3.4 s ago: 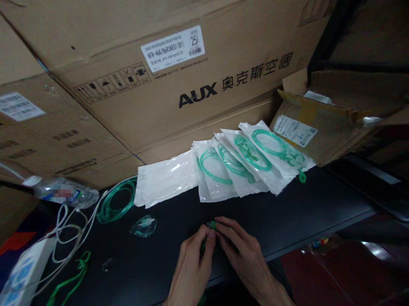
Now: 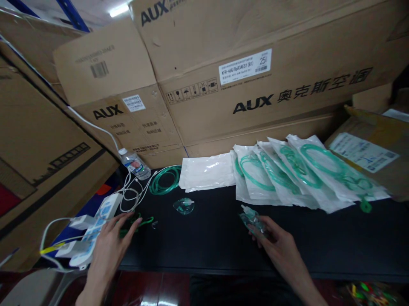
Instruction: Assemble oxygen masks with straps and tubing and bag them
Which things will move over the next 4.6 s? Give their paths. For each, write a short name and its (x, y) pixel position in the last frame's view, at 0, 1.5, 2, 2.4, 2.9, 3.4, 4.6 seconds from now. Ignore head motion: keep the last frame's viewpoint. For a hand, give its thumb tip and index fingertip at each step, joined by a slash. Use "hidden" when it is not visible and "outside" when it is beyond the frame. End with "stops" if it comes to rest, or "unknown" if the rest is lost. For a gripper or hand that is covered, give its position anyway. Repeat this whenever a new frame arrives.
clear green oxygen mask: (252, 223) (251, 223) (247, 226) (247, 234) (234, 226) (245, 226) (248, 227)
small metal nose clip: hidden hidden (257, 230) (250, 224) hidden hidden (238, 225)
left hand: (140, 222)/(136, 216) (137, 230)/(136, 224) (240, 224)/(235, 209) (242, 224)/(244, 229) (236, 221)/(240, 217) (246, 223)/(243, 214) (239, 228)/(242, 219)
right hand: (251, 227)/(249, 224) (250, 228)/(248, 224) (251, 232)/(244, 226) (251, 225)/(245, 229) (257, 226)/(247, 227) (253, 231)/(244, 222) (245, 231)/(243, 216)

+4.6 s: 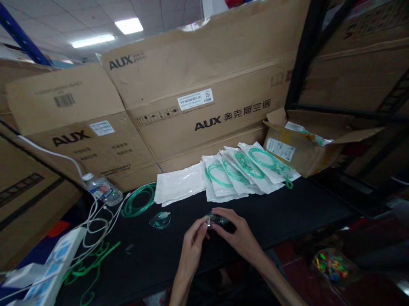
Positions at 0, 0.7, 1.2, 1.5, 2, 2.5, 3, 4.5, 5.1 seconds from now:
clear green oxygen mask: (217, 221) (221, 226) (222, 221) (222, 222) (215, 222) (214, 225) (217, 230) (219, 225) (219, 227)
small metal nose clip: (208, 222) (210, 226) (212, 224) (216, 223) (212, 221) (210, 221) (210, 225) (178, 247) hidden
left hand: (208, 223)/(212, 217) (213, 226)/(212, 225) (208, 221)/(206, 226) (218, 225)/(218, 226) (214, 222)/(216, 228) (213, 224)/(216, 229) (209, 230)/(212, 220) (181, 247)/(178, 237) (156, 248)/(158, 247)
right hand: (215, 225)/(212, 213) (218, 226)/(214, 222) (222, 221)/(216, 217) (223, 222)/(216, 210) (219, 224)/(210, 216) (217, 225)/(209, 218) (213, 221)/(207, 220) (216, 228)/(212, 218) (216, 231)/(213, 220)

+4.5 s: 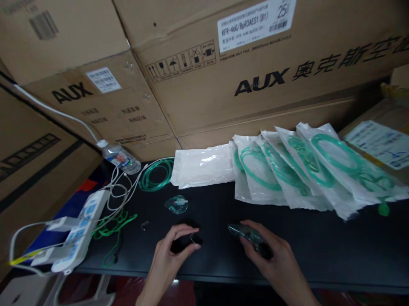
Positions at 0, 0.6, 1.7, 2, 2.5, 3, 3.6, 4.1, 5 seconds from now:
clear green oxygen mask: (249, 237) (248, 238) (247, 236) (248, 237) (242, 234) (246, 234) (245, 233) (241, 229) (206, 212)
small metal nose clip: (193, 239) hidden (147, 222) (148, 220) (146, 224) (144, 228) stops
left hand: (197, 243)/(193, 230) (169, 238)/(172, 235) (145, 229)/(144, 217) (144, 225)/(143, 220) unknown
right hand: (243, 239)/(240, 224) (243, 241)/(240, 225) (242, 240)/(240, 224) (243, 239)/(239, 223) (241, 240)/(237, 224) (245, 244)/(241, 224) (245, 243)/(238, 222) (247, 238)/(242, 218) (212, 220)/(209, 205)

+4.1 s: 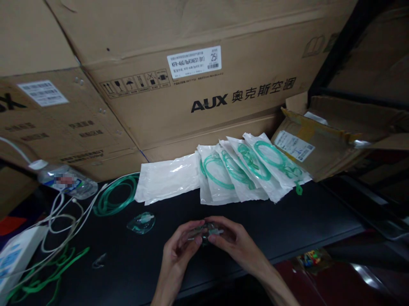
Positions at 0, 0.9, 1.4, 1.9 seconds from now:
clear green oxygen mask: (204, 232) (171, 223) (144, 222) (142, 223)
left hand: (200, 236)/(199, 221) (160, 231)/(160, 222) (131, 226)/(138, 213) (130, 226)/(137, 214)
right hand: (209, 238)/(205, 221) (176, 229)/(174, 216) (147, 220)/(144, 210) (141, 222)/(143, 213)

